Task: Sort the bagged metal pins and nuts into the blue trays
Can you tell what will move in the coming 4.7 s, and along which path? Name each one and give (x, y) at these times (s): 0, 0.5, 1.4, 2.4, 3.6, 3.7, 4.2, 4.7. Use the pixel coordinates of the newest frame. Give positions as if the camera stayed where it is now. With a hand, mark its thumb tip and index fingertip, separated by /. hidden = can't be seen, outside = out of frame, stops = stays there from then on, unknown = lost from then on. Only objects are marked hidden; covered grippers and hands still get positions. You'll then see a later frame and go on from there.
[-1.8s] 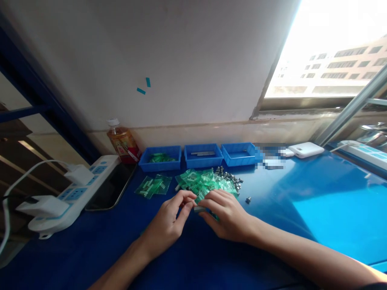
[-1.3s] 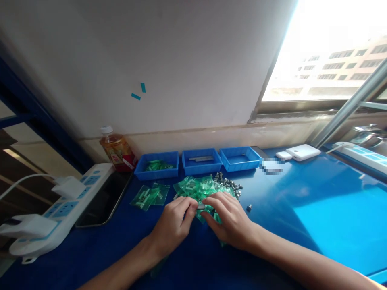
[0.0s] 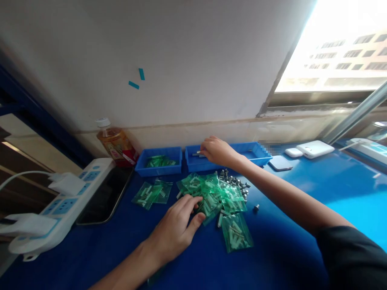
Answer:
silver metal pin: hidden hidden hidden (209, 227) (202, 225) (205, 224) stops
left hand: (204, 215)/(204, 201) (203, 216)/(204, 205) (192, 208)/(198, 208) (203, 228)/(205, 220) (202, 229)/(203, 241) (203, 232)/(207, 239) (201, 224)/(200, 220) (199, 222)/(200, 225)
right hand: (202, 152)/(203, 152) (196, 156)/(196, 156) (211, 191)/(212, 193) (219, 242)/(211, 230) (213, 225)/(207, 226) (216, 224)/(207, 224) (211, 225)/(198, 215) (207, 230)/(203, 222)

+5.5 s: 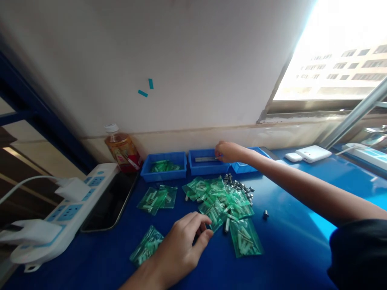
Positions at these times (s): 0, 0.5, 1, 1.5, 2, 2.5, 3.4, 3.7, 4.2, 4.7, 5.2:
silver metal pin: hidden hidden hidden hidden hidden (187, 200) (209, 224) (211, 221) (211, 221) (210, 226) (218, 158)
left hand: (210, 232)/(213, 230) (210, 232)/(213, 231) (199, 218)/(203, 216) (186, 202)/(187, 204) (186, 205)/(189, 206) (183, 202)/(185, 203) (208, 219)/(206, 220) (208, 225)/(208, 222) (207, 226)/(208, 217) (207, 225)/(202, 237) (211, 227)/(213, 232)
right hand: (219, 158)/(216, 157) (218, 161)/(218, 160) (222, 155)/(221, 157) (241, 186)/(237, 188) (224, 157)/(217, 158) (222, 154)/(219, 154) (216, 221)/(212, 224) (215, 223)/(212, 220) (216, 225)/(214, 226) (211, 232)/(210, 225) (219, 158)/(217, 158)

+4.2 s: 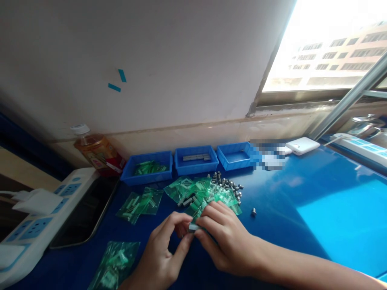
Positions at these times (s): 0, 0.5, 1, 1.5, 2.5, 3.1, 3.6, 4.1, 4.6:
silver metal pin: (193, 227) (193, 233) (204, 157) (196, 159) (201, 160) (199, 159) (204, 159) stops
silver metal pin: (188, 201) (188, 201) (188, 201) (188, 201) (188, 201) (188, 201) (188, 201) (190, 209) (214, 240)
left hand: (189, 233)/(190, 224) (189, 232)/(185, 245) (192, 236)/(196, 239) (190, 236)/(195, 241) (193, 237)/(195, 243) (192, 235)/(195, 242) (179, 210)/(174, 207) (188, 214)/(186, 220) (206, 244)/(209, 242)
right hand: (198, 233)/(196, 233) (191, 241)/(191, 233) (205, 157)/(202, 157) (200, 161)/(197, 161) (202, 156)/(197, 155) (202, 158)/(202, 157) (232, 205)/(235, 210) (221, 234)/(216, 218) (221, 244)/(220, 243)

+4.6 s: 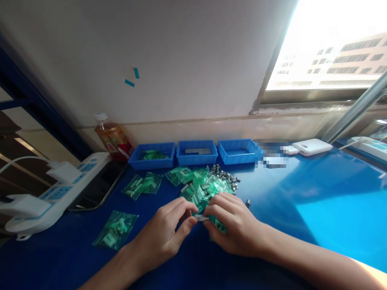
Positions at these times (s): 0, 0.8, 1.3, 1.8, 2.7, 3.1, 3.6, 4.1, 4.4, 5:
silver metal pin: (201, 217) (198, 217) (197, 219) (197, 213) (188, 232) (191, 221) (195, 208) (189, 193) (193, 148) (185, 151)
left hand: (194, 219)/(197, 219) (193, 224)/(197, 213) (192, 219)/(188, 231) unknown
right hand: (207, 220)/(207, 220) (203, 220)/(202, 220) (199, 220)/(198, 218) (197, 221)/(198, 214) (200, 227)/(204, 225) (185, 234)/(195, 229) (199, 207)/(200, 216) (193, 194)/(190, 195) (195, 149)/(195, 150) (191, 154)/(189, 153)

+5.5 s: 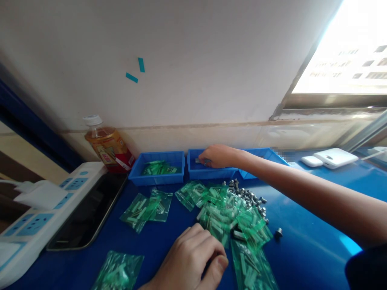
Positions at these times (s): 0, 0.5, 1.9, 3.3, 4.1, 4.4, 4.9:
silver metal pin: (198, 160) (210, 164) (210, 164) (210, 164) (210, 164) hidden hidden
left hand: (223, 259)/(221, 265) (220, 258)/(222, 270) (221, 263)/(222, 273) (221, 263)/(223, 273) (221, 264)/(222, 274) (222, 263)/(223, 273) (222, 266)/(223, 276)
right hand: (208, 165)/(202, 165) (217, 159)/(210, 158) (224, 162)/(206, 145) (212, 164)/(204, 145) (214, 167)/(205, 149) (201, 159)/(200, 144) (195, 164)/(196, 151)

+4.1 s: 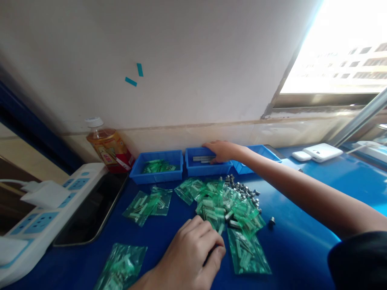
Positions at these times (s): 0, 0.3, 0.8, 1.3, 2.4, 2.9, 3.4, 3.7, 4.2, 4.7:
silver metal pin: hidden hidden hidden hidden hidden hidden hidden hidden (213, 222) (220, 238)
left hand: (219, 248)/(220, 257) (220, 247)/(221, 256) (220, 250)/(221, 259) (221, 250)/(222, 259) (221, 251)/(221, 259) (221, 251)/(221, 259) (223, 252)/(224, 261) (216, 238)/(217, 250) (212, 240)/(215, 226) (219, 235)/(217, 238)
right hand: (211, 164)/(202, 147) (199, 156)/(198, 143) (193, 162)/(194, 150) (194, 158)/(196, 151) (194, 158)/(196, 152) (194, 158)/(195, 151) (227, 169)/(225, 171) (229, 250)/(231, 253) (224, 229)/(220, 236) (234, 234)/(223, 238)

